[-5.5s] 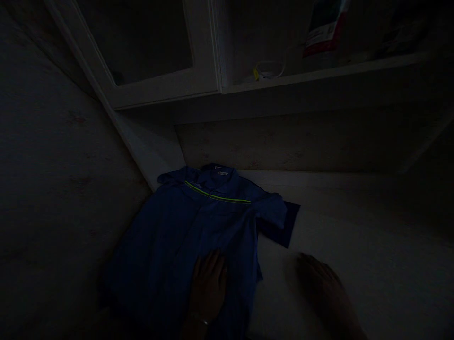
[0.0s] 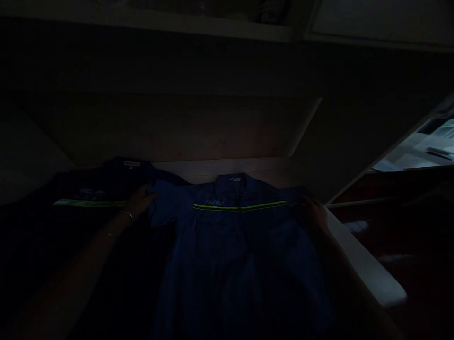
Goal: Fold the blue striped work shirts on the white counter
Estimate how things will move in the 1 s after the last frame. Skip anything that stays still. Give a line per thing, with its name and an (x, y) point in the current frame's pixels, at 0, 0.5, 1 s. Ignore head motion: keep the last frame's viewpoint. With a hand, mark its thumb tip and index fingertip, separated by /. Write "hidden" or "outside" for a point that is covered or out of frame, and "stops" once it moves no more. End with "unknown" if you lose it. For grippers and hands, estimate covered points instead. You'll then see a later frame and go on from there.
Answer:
blue work shirt with thin yellow double stripe: (243, 264) (248, 257) (248, 256)
left hand: (162, 193)/(158, 190) (223, 184)/(220, 185) (219, 216)/(218, 204)

